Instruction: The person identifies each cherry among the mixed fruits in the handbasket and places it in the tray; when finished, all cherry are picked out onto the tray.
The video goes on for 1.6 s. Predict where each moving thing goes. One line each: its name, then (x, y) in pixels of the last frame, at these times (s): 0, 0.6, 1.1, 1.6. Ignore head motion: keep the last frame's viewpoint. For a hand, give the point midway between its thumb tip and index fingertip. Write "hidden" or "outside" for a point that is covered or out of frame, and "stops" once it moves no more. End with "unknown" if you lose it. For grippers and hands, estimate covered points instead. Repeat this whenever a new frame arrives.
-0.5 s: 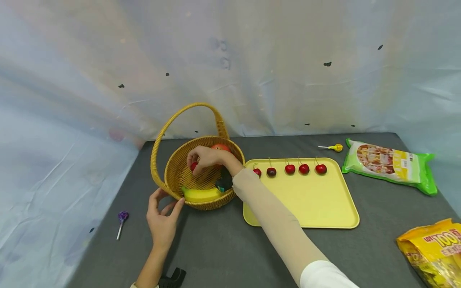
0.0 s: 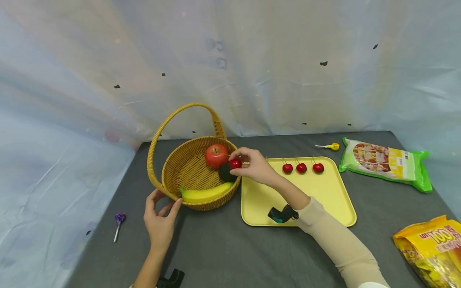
red cherry: (236, 164) (268, 178) (266, 187) (261, 192)
right hand: (226, 167) (262, 178) (260, 189) (255, 195)

